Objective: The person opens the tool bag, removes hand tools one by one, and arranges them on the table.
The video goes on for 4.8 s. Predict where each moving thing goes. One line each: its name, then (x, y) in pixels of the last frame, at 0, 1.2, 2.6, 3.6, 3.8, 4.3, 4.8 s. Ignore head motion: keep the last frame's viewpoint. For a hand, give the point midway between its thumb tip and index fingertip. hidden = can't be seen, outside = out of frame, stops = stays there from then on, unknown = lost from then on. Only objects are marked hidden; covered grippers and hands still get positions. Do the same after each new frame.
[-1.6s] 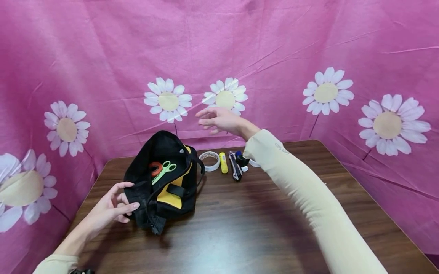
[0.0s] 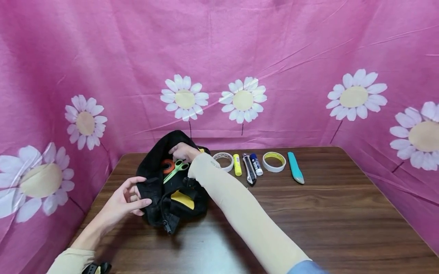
light green scissors: (176, 169) (172, 170) (170, 171) (183, 160) (184, 158) (205, 147) (247, 133)
right hand: (174, 158) (177, 170) (169, 167) (182, 149) (185, 144) (203, 131) (240, 118)

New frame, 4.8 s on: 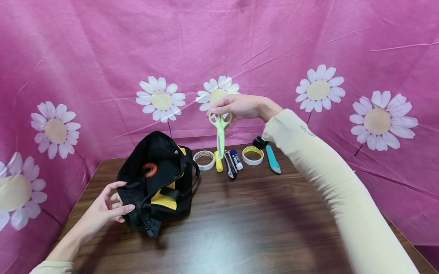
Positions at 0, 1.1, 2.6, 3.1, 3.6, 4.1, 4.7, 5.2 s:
light green scissors: (220, 129) (298, 150) (288, 160) (285, 159) stops
right hand: (213, 115) (294, 137) (294, 149) (292, 150) (293, 150) (290, 150) (249, 126) (190, 117)

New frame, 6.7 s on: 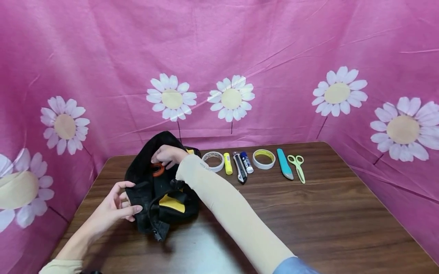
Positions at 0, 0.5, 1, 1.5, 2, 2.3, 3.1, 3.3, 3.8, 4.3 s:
orange tape roll: (158, 170) (158, 170) (158, 170) (156, 171) (155, 171) (157, 167) (157, 171) (157, 171) (155, 168) (189, 147)
right hand: (153, 163) (157, 166) (160, 165) (158, 170) (158, 170) (162, 166) (158, 171) (157, 170) (158, 163) (194, 140)

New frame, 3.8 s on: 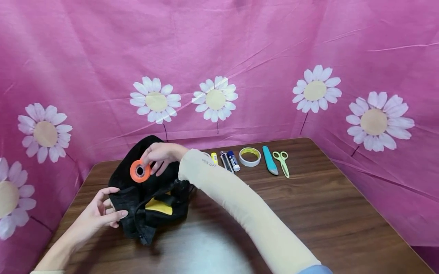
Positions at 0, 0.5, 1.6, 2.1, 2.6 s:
orange tape roll: (140, 170) (173, 148) (288, 143) (297, 162) (296, 163)
right hand: (143, 166) (178, 141) (301, 140) (308, 161) (310, 159)

